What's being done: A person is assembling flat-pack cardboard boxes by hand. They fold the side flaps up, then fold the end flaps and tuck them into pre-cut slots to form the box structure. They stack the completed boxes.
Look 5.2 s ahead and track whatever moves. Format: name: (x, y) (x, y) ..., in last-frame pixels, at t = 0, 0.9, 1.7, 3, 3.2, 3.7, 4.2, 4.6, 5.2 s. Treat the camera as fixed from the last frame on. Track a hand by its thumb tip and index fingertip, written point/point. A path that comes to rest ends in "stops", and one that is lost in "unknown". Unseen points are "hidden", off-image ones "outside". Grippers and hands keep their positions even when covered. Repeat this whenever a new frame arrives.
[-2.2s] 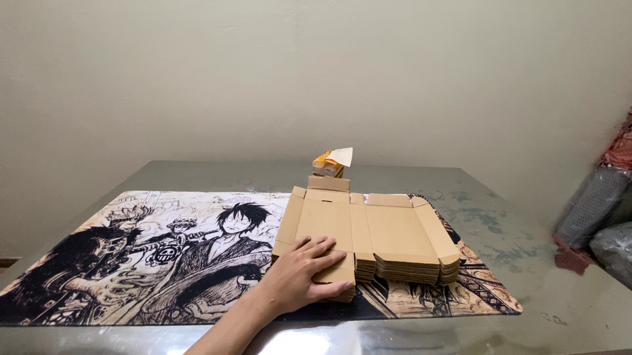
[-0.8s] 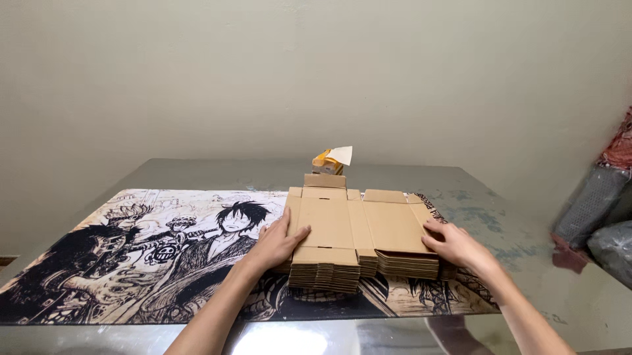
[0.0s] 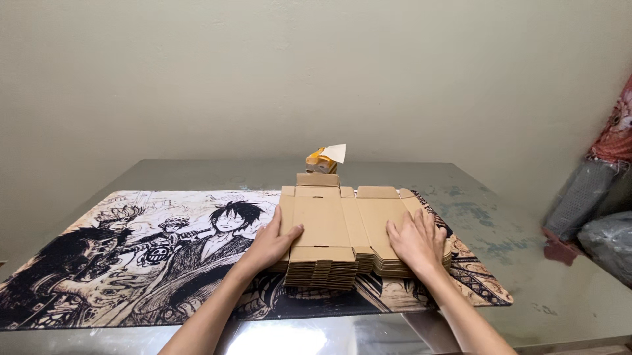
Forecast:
left hand: (303, 229)/(277, 208) (300, 230)/(278, 210) (324, 299)/(329, 264) (322, 297)/(331, 263) (321, 298)/(332, 264) (350, 313)/(346, 270) (355, 288)/(342, 262) (286, 254)/(269, 222) (288, 256)/(276, 231)
right hand: (390, 226)/(406, 218) (406, 249)/(404, 227) (415, 285)/(406, 250) (416, 287)/(408, 250) (416, 287)/(407, 250) (424, 273)/(422, 236) (400, 281)/(393, 250) stops

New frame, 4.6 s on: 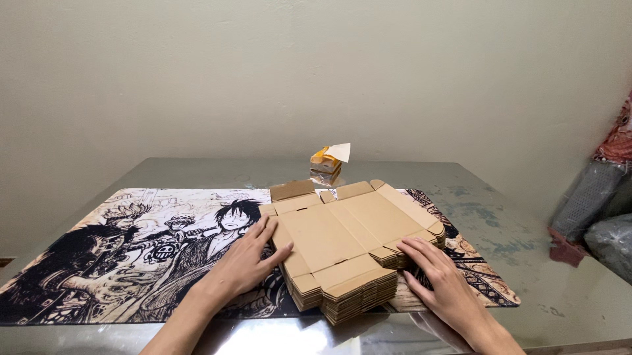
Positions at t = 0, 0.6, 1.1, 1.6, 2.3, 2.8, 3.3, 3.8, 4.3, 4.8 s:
left hand: (292, 252)/(275, 221) (293, 254)/(282, 229) (291, 254)/(282, 232) (300, 263)/(280, 230) (301, 263)/(283, 230) (301, 265)/(283, 230) (301, 265)/(282, 229) (302, 265)/(282, 229) (305, 269)/(293, 235) (325, 292)/(324, 254)

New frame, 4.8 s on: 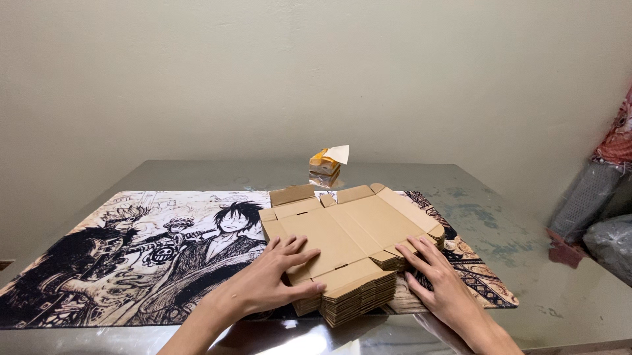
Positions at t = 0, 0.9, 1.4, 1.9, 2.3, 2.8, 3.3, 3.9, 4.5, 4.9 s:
left hand: (323, 294)/(322, 256) (316, 310)/(329, 260) (319, 305)/(331, 263) (310, 282)/(316, 251) (307, 273)/(304, 237) (304, 266)/(299, 238) (303, 267)/(298, 239) (311, 269)/(308, 238) (321, 296)/(337, 262) (324, 294)/(330, 265)
right hand: (407, 278)/(397, 250) (407, 278)/(398, 249) (407, 278)/(399, 249) (406, 279)/(401, 246) (410, 277)/(415, 240) (412, 277)/(414, 244) (414, 276)/(417, 239) (422, 274)/(418, 246) (454, 265)/(438, 231) (455, 266)/(440, 240)

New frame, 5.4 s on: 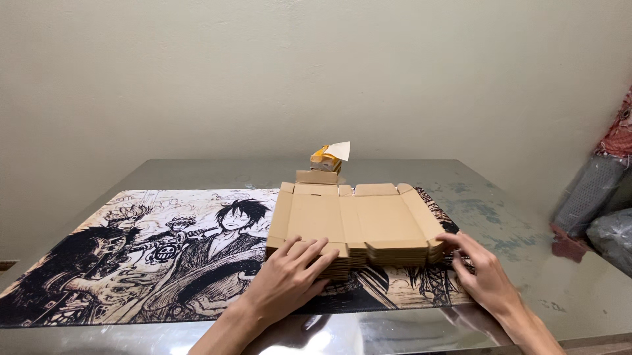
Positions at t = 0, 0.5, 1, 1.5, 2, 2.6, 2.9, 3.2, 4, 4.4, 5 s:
left hand: (328, 286)/(337, 256) (338, 285)/(333, 263) (335, 272)/(326, 274) (335, 273)/(328, 272) (336, 274)/(330, 270) (337, 277)/(332, 269) (337, 278)/(331, 270) (337, 277)/(332, 268) (335, 277)/(333, 268) (330, 292)/(334, 260) (297, 287)/(312, 254)
right hand: (455, 264)/(440, 242) (451, 264)/(429, 256) (452, 250)/(429, 249) (431, 256)/(427, 250) stops

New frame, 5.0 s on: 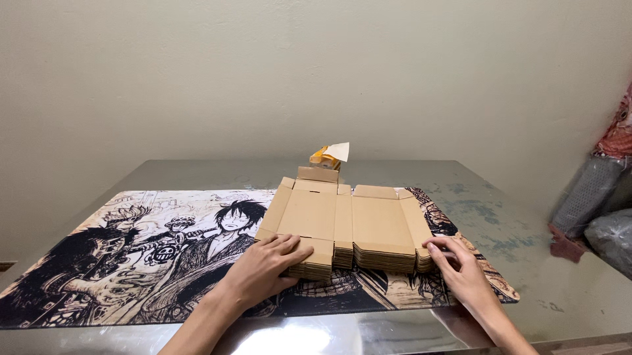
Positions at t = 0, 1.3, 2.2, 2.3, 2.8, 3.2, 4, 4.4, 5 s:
left hand: (297, 287)/(312, 254) (271, 240)/(271, 225) (274, 243)/(264, 225) stops
right hand: (432, 252)/(423, 250) (433, 252)/(424, 250) (431, 255)/(422, 250) (430, 255)/(423, 250) (431, 252)/(434, 234) stops

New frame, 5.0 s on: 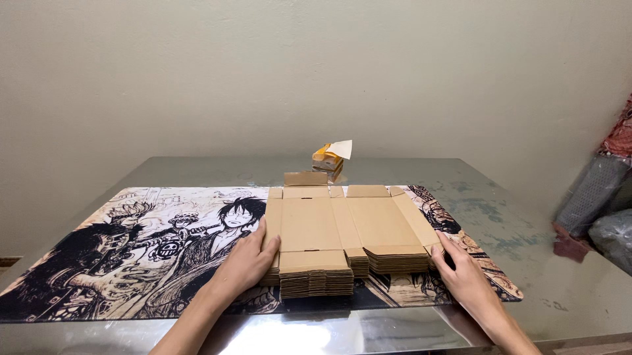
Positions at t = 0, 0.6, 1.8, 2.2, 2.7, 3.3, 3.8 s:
stack of flat cardboard box blanks: (349, 229) (349, 230) (352, 229) (352, 230) (355, 234) (354, 206) (323, 206)
left hand: (277, 241)/(263, 222) (270, 234)/(266, 220) (266, 270)/(291, 233) (262, 277)/(292, 231) (275, 266)/(289, 236) (243, 227)/(249, 207) (229, 218)/(240, 197)
right hand: (433, 253)/(439, 235) (437, 249)/(437, 230) (449, 265)/(431, 230) (452, 267)/(430, 237) (463, 254)/(446, 235) (478, 242)/(477, 213) (435, 267)/(452, 201)

